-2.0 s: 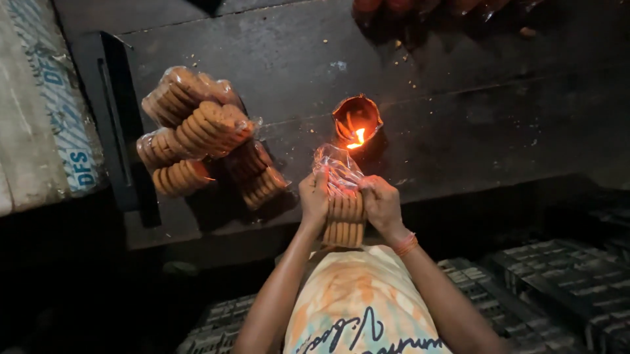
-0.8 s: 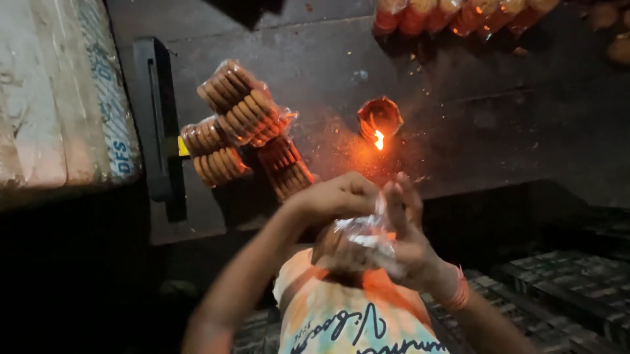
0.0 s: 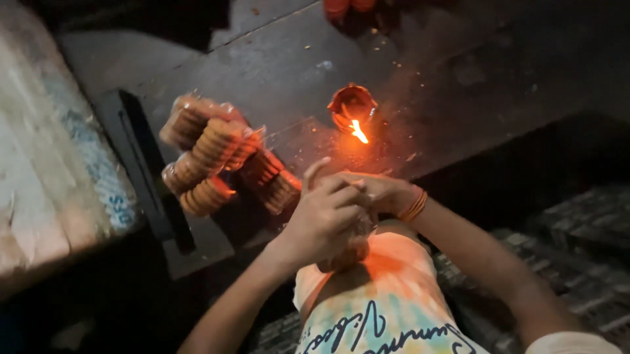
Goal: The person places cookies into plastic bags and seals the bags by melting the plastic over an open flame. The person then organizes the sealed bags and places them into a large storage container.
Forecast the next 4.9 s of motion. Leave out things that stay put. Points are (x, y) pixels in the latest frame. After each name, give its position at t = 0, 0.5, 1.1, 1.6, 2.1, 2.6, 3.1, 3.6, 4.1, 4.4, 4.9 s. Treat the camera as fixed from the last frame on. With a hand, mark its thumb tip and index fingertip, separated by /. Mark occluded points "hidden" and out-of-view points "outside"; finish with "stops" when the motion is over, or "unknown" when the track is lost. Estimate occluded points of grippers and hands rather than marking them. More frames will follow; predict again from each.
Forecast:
clear bag of cookies: (346, 246) (374, 221) (375, 183) (368, 182) (369, 193) (271, 192) (267, 187) stops
clear bag of cookies: hidden hidden hidden hidden hidden hidden outside outside (352, 94) (373, 211) (380, 186)
left hand: (363, 232)/(362, 217) (370, 191)/(369, 191) (376, 168)/(370, 165) (373, 186)/(364, 168) (364, 210)/(355, 178) (248, 190)/(242, 198) outside outside (331, 101)/(330, 89) (365, 215)/(362, 203) (347, 181)/(355, 184)
right hand: (351, 202)/(329, 196) (369, 200)/(371, 195) (377, 152)/(377, 158) (376, 158)/(378, 165) (386, 168)/(392, 153) (427, 145)/(433, 140) (420, 129)/(421, 127) (419, 129)/(421, 128) (356, 116)/(350, 46) (379, 212)/(360, 197) (393, 168)/(392, 167)

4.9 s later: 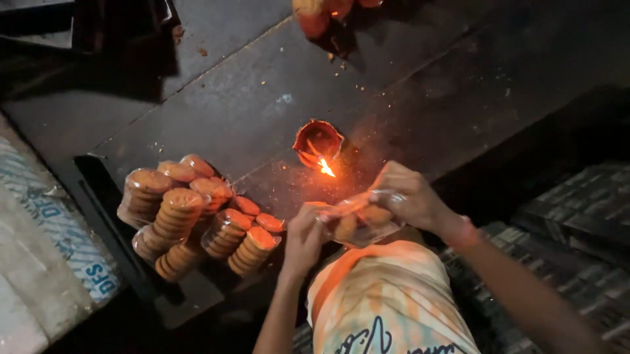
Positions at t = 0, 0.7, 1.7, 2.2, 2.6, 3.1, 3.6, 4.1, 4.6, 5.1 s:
clear bag of cookies: (362, 218) (340, 205) (356, 194) (369, 180) (375, 165) (346, 189) (371, 195) (332, 261) (340, 291) (365, 240)
left hand: (327, 217)/(338, 216) (302, 188)/(309, 202) (334, 195)/(324, 208) (365, 196)/(354, 180) (377, 205)/(367, 155) (365, 205)/(348, 173) (360, 173)/(362, 182) (339, 225)/(348, 220) (343, 272)/(342, 261) (349, 206)/(353, 210)
right hand: (371, 201)/(371, 198) (341, 158)/(345, 162) (368, 180)/(391, 182) (387, 176)/(399, 183) (385, 152)/(398, 156) (372, 185)/(378, 187) (398, 171)/(396, 172) (334, 265)/(317, 252) (329, 246)/(320, 248) (351, 218)/(353, 212)

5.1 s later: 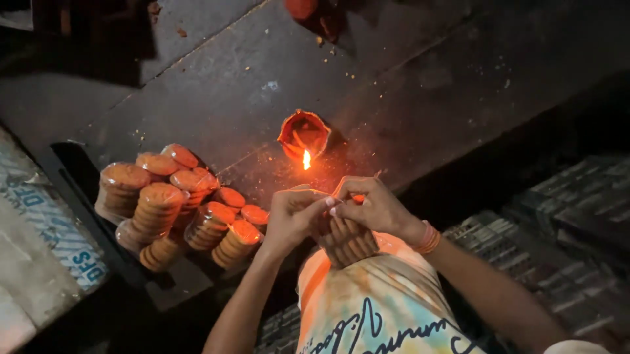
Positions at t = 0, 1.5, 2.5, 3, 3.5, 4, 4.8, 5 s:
clear bag of cookies: (346, 236) (373, 179) (307, 150) (306, 154) (310, 149) (262, 174) stops
clear bag of cookies: (143, 197) (143, 197) (143, 197) (143, 197) (143, 197) (143, 197) (137, 137) outside
clear bag of cookies: hidden hidden hidden hidden hidden hidden (133, 162) (7, 188)
large white foam box: (34, 251) (34, 251) outside outside outside outside stops
left hand: (331, 201)/(335, 205) (359, 224)/(343, 191) outside outside outside (136, 230)/(108, 231) (123, 184)/(90, 155) outside
right hand: (333, 213)/(336, 207) (393, 154)/(392, 140) (317, 159)/(329, 150) (310, 161)/(318, 150) (311, 160)/(320, 148) (264, 180)/(272, 152) (165, 170)/(156, 145) (67, 157)/(84, 145)

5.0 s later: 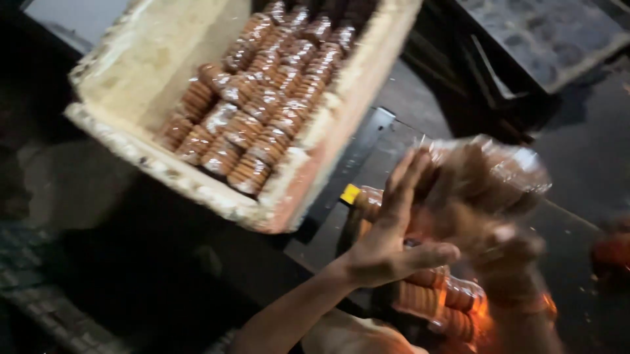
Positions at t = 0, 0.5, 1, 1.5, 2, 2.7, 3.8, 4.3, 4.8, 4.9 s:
clear bag of cookies: (423, 290) (423, 290) (423, 290) (423, 290) (405, 267) (456, 292) (206, 151) (190, 140) stops
clear bag of cookies: (497, 182) (265, 163) (286, 175) (252, 160) stops
clear bag of cookies: (443, 177) (242, 152) (263, 171) (225, 152) stops
clear bag of cookies: hidden hidden hidden hidden hidden (421, 254) (172, 143) (170, 116) (169, 125) (169, 125)
clear bag of cookies: (373, 195) (373, 195) (373, 195) (373, 195) (373, 195) hidden hidden hidden (373, 181) (374, 184)
left hand: (444, 249)/(413, 159) (222, 137)/(201, 104) (267, 164)/(238, 149) (252, 135)/(234, 114) (383, 276)/(374, 262) (438, 320)/(400, 231) (165, 102)/(168, 115) (175, 82)/(165, 86) (375, 216)/(356, 183) (377, 215)/(360, 187)
right hand: (475, 200)/(449, 183) (257, 139)/(270, 121) (259, 142)/(275, 163) (408, 185)/(414, 171) (418, 286)/(431, 267) (465, 339)/(449, 265) (210, 124)/(202, 120) (256, 72)/(264, 58) (376, 237)/(385, 225) (373, 233)/(383, 223)

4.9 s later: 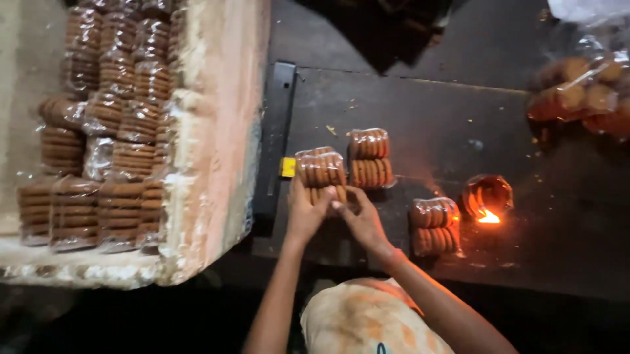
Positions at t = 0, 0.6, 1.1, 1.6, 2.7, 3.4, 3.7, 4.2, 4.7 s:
clear bag of cookies: (435, 226) (435, 226) (435, 226) (435, 226) (435, 226) (435, 226) (435, 226) (439, 227) (413, 230)
clear bag of cookies: (322, 177) (319, 174) (320, 190) (290, 142) outside (16, 207) (2, 218) (4, 228) (4, 228)
clear bag of cookies: (315, 154) (311, 150) (307, 145) (234, 27) outside outside outside stops
clear bag of cookies: (370, 158) (370, 158) (370, 158) (370, 158) (370, 158) (370, 158) (370, 158) (370, 158) (361, 170)
large white foam box: (103, 128) (103, 128) (103, 128) (103, 128) (165, 103) (180, 99) (184, 106) (117, 146) (138, 144)
left hand: (330, 188)/(302, 166) (318, 179)/(316, 164) (306, 200)/(315, 163) (247, 240)/(226, 197) outside outside outside (168, 242)/(159, 239) (377, 175)/(348, 164)
right hand: (336, 204)/(341, 187) (336, 183)/(338, 174) (334, 234)/(350, 181) (355, 229)/(338, 182) (9, 238)/outside outside outside (387, 234)/(399, 219) (397, 249)/(438, 220)

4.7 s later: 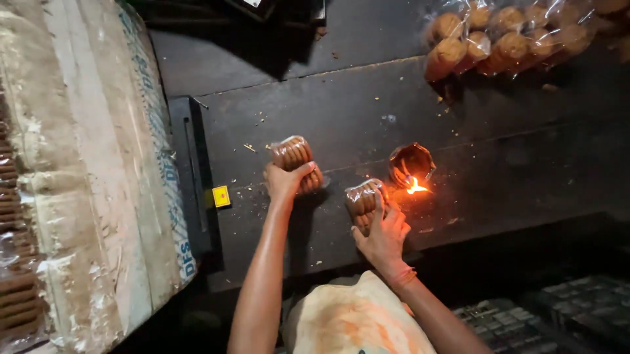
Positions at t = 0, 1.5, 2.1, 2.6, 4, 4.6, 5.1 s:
clear bag of cookies: (368, 205) (28, 151) (126, 168) (116, 191) hidden hidden hidden
clear bag of cookies: (297, 164) outside (30, 240) outside hidden hidden hidden
clear bag of cookies: (445, 47) (445, 47) (445, 47) (445, 47) (445, 47) (420, 61) (437, 36)
left hand: (312, 165)/(284, 162) outside outside/(42, 199) (2, 237)/(16, 227) (437, 323)/(378, 262) (433, 32)/(401, 36) (414, 41)/(407, 41)
right hand: (352, 230)/(380, 190) outside (13, 238)/(25, 196) outside/(30, 219) (487, 208)/(485, 204) (454, 206)/(459, 205) (453, 205)/(459, 203)

